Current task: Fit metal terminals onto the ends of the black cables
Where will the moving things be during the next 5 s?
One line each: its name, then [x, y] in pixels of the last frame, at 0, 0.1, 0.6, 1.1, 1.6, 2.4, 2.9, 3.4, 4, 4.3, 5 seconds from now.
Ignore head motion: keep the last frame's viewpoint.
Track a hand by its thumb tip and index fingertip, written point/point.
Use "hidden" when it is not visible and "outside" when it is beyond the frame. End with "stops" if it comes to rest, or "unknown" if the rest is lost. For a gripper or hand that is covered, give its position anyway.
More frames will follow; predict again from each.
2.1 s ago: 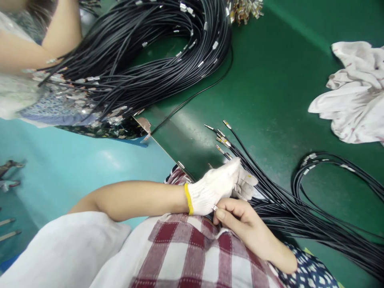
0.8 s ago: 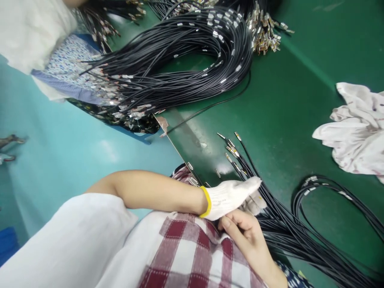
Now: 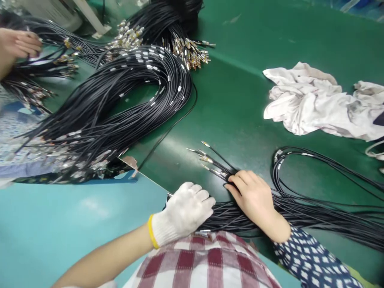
black cable with metal terminal: [224, 178] [224, 177] [210, 170] [207, 178] [205, 190] [202, 196] [205, 191] hidden hidden hidden hidden
black cable with metal terminal: hidden hidden hidden hidden hidden [218, 172] [218, 172] [221, 173] [219, 189] [219, 191] [217, 193]
left hand: [209, 206]/[209, 207] [208, 200]/[207, 201] [194, 173]/[195, 168] [198, 175]/[198, 179] [197, 187]/[196, 197] [204, 191]/[195, 205] [205, 184]/[200, 198] [205, 196]/[208, 202] [213, 185]/[213, 194] [213, 190]/[213, 200] [211, 190]/[210, 202]
right hand: [231, 182]/[232, 182] [230, 180]/[232, 181] [213, 170]/[215, 173] [211, 178]/[209, 180] [206, 191]/[208, 204] [202, 195]/[207, 212] [207, 191]/[210, 207] [222, 181]/[224, 178] [221, 191]/[222, 190] [220, 191]/[222, 201] [218, 194]/[220, 206]

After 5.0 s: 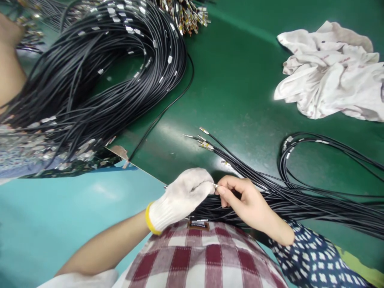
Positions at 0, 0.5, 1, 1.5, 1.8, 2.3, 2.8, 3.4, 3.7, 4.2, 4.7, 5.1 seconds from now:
black cable with metal terminal: [217, 186] [215, 185] [219, 183] [236, 176] [238, 179] [240, 176] [242, 177] [242, 176] [241, 179] [242, 179] [239, 175] [231, 183]
left hand: [210, 183]/[209, 195] [211, 181]/[208, 194] [215, 177]/[210, 190] [236, 177]/[239, 183] [236, 175]/[239, 184] [240, 172]/[232, 192] [240, 171]/[232, 192] [239, 171]/[239, 180] [238, 172]/[241, 178] [241, 171]/[242, 178] [237, 175]/[242, 176] [228, 173]/[233, 175]
right hand: [217, 187]/[219, 200] [216, 186]/[219, 199] [223, 184]/[224, 197] [232, 182]/[231, 192] [231, 183]/[230, 196] [234, 181]/[231, 196] [236, 182]/[230, 196] [237, 180]/[232, 196] [235, 182]/[230, 199] [236, 182]/[230, 196] [239, 180]/[236, 198] [231, 185]/[230, 201]

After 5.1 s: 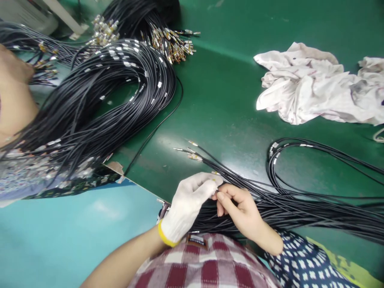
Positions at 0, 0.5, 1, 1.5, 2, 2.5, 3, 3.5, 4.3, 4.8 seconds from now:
black cable with metal terminal: [217, 191] [221, 185] [208, 198] [205, 201] [205, 201] [205, 201] [205, 201] [205, 201] hidden hidden
left hand: [214, 182]/[219, 183] [224, 184]/[225, 189] [199, 189]/[199, 200] [199, 193]/[197, 205] [200, 191]/[201, 203] [200, 192]/[200, 203] [200, 193]/[200, 204] [201, 193]/[200, 204] [210, 209]/[215, 204] [214, 227]/[211, 226]
right hand: [218, 193]/[218, 210] [221, 190]/[223, 209] [209, 199]/[209, 208] [205, 201]/[209, 212] [206, 201]/[213, 212] [205, 200]/[213, 211] [206, 200]/[213, 211] [204, 201]/[213, 213] [226, 181]/[229, 175] [231, 171]/[234, 166]

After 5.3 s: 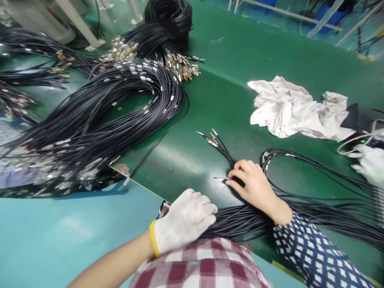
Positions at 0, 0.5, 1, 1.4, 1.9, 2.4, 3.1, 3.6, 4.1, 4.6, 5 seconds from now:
black cable with metal terminal: [225, 181] [208, 191] [204, 197] [203, 196] [202, 196] [204, 193] [206, 192] [209, 190] [209, 188] [216, 183] [218, 182]
left hand: [212, 213]/[211, 215] [193, 197]/[197, 203] [196, 191]/[199, 200] [198, 191]/[196, 201] [200, 191]/[195, 203] [204, 188]/[200, 201] [207, 184]/[199, 199] [209, 182]/[201, 196] [210, 180]/[201, 195] [203, 175]/[198, 193] [205, 177]/[198, 195]
right hand: [228, 179]/[231, 177] [215, 192]/[216, 196] [207, 198]/[209, 208] [204, 197]/[208, 208] [202, 197]/[207, 211] [204, 194]/[206, 206] [207, 195]/[207, 205] [208, 192]/[211, 205] [209, 190]/[210, 202] [217, 185]/[209, 189] [219, 184]/[209, 187]

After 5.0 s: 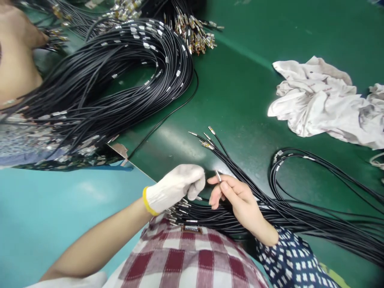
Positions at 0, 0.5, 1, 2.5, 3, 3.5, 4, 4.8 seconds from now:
left hand: [205, 171]/[196, 190] [206, 171]/[197, 189] [195, 168]/[197, 174] [183, 176]/[176, 191] [185, 182]/[174, 194] [188, 182]/[179, 194] [188, 177]/[180, 190] [189, 179]/[177, 192]
right hand: [221, 182]/[209, 183] [228, 176]/[220, 181] [209, 195]/[205, 187] [187, 185]/[189, 196] [185, 187]/[188, 200] [185, 187]/[190, 202] [190, 186]/[189, 197] [189, 185]/[191, 199]

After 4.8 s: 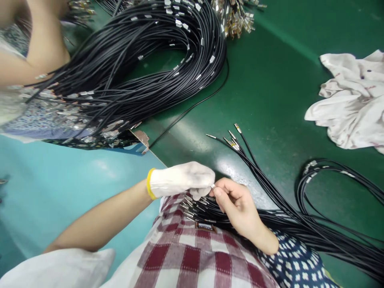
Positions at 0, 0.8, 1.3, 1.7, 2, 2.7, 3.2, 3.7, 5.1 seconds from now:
black cable with metal terminal: [214, 187] [212, 197] [204, 221] [203, 228] [203, 228] [208, 216] hidden hidden hidden
black cable with metal terminal: [223, 142] [223, 142] [223, 142] [223, 142] [223, 142] [223, 142] [233, 150] [227, 172] [188, 198]
left hand: [217, 181]/[201, 192] [217, 170]/[210, 186] [217, 157]/[243, 200] [222, 162]/[247, 207] [222, 162]/[253, 209] [216, 144]/[246, 181] [222, 185]/[223, 190] [194, 155]/[195, 168] [197, 138]/[224, 174]
right hand: [215, 187]/[215, 201] [212, 198]/[212, 213] [203, 223]/[212, 241] [203, 227]/[215, 246] [204, 226]/[215, 245] [210, 219]/[204, 230] [249, 173]/[254, 168] [262, 194]/[267, 196] [187, 194]/[191, 209]

